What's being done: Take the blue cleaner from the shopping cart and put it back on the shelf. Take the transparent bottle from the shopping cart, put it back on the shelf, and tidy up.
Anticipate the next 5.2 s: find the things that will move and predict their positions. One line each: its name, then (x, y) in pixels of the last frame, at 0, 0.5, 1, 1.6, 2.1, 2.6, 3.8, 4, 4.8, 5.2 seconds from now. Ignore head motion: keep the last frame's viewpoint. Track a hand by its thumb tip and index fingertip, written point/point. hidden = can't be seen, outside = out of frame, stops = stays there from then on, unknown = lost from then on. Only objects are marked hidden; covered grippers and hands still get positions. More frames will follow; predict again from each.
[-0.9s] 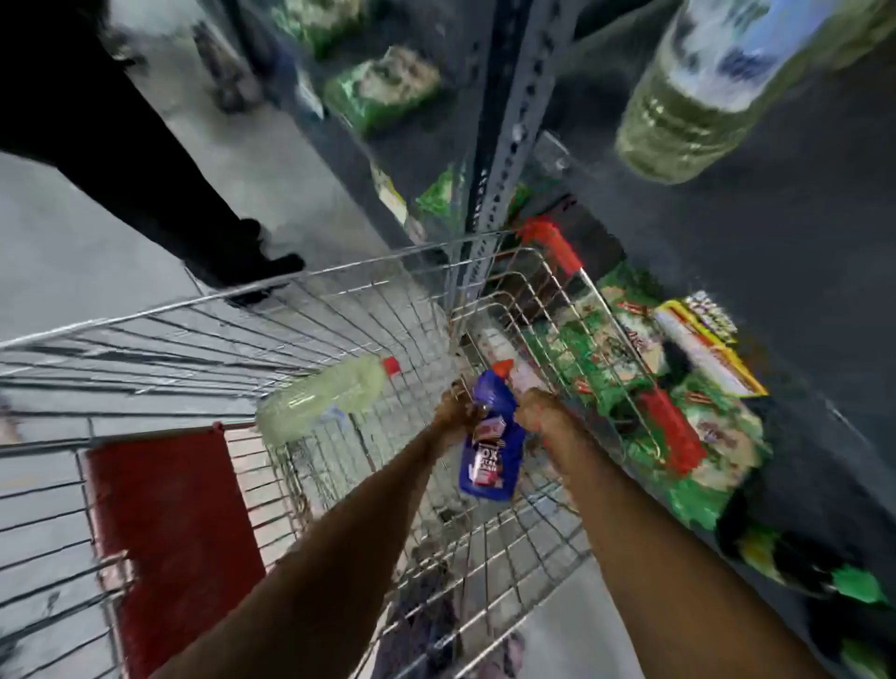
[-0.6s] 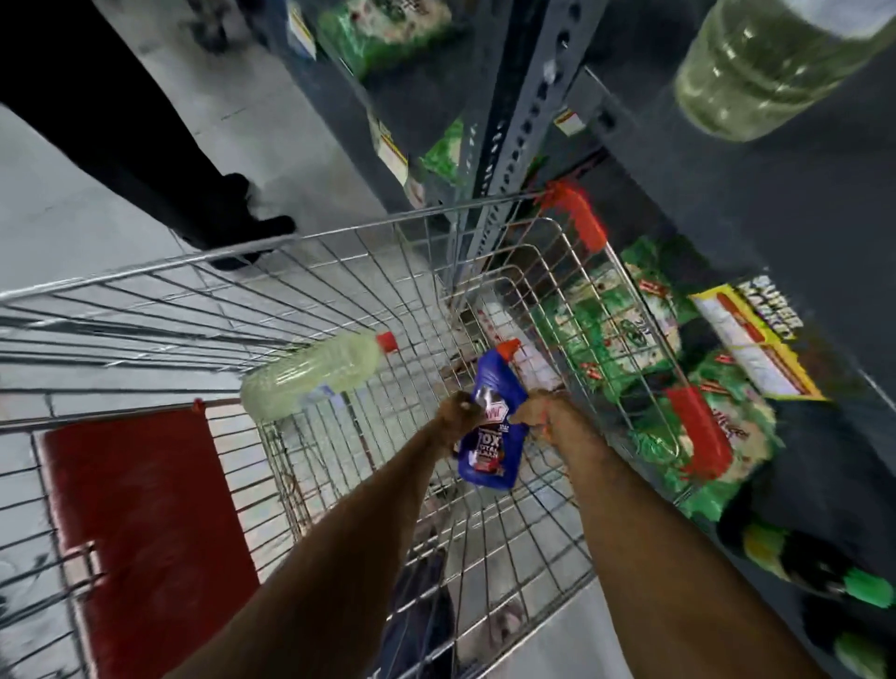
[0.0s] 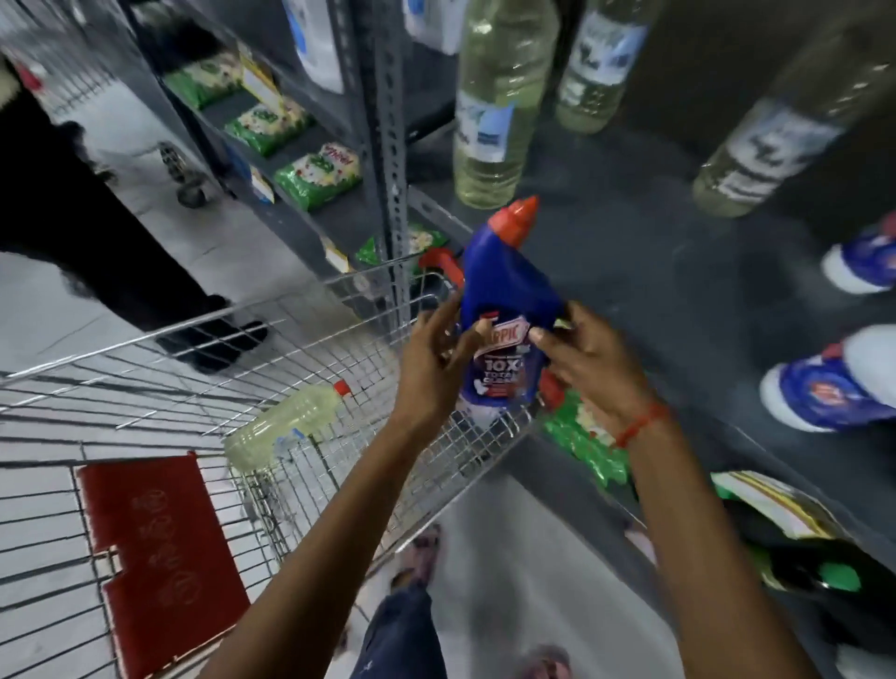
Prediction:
blue Harpic cleaner bottle: (504, 315) outside outside outside stops
transparent bottle of yellowish liquid with red cap: (286, 426) (286, 426) (286, 426) (286, 426) (286, 426) (286, 426) (459, 280) (583, 217) (696, 203) (695, 205)
left hand: (483, 322)/(477, 291) outside outside outside (312, 402)/(318, 387) (290, 460)/(241, 424) (442, 357)/(456, 324) (541, 319)/(568, 265) (617, 256)/(621, 177) (509, 211)/(453, 145)
right hand: (528, 336)/(527, 306) outside outside outside (382, 387)/(379, 367) (334, 434)/(332, 425) (484, 330)/(479, 311) (604, 282)/(615, 240) (645, 289)/(702, 235) (596, 270)/(662, 271)

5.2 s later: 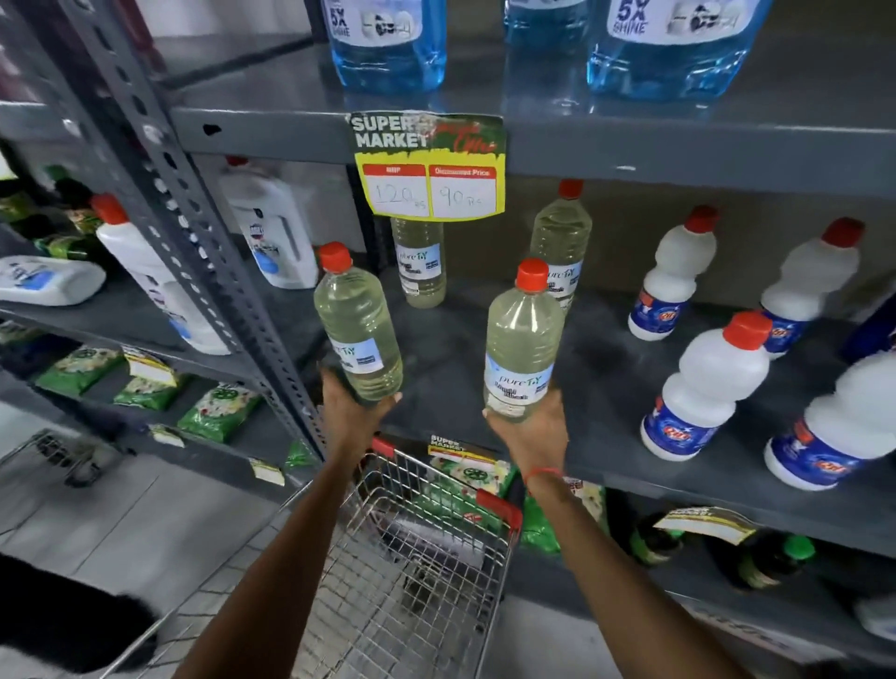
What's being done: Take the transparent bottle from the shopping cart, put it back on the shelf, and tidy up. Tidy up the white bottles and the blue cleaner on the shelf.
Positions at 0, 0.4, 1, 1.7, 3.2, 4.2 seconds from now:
transparent bottle of yellowish liquid with red cap: (522, 343) (532, 349) (534, 350) (533, 350) (539, 358) (539, 358)
left hand: (402, 396)/(340, 366) (392, 389)/(355, 361) (394, 387)/(349, 358) (393, 385)/(345, 355) (723, 443)/(644, 385) outside
right hand: (484, 413)/(528, 391) (490, 414)/(539, 393) (489, 416)/(540, 390) (490, 414)/(538, 396) (790, 472)/(888, 454) outside

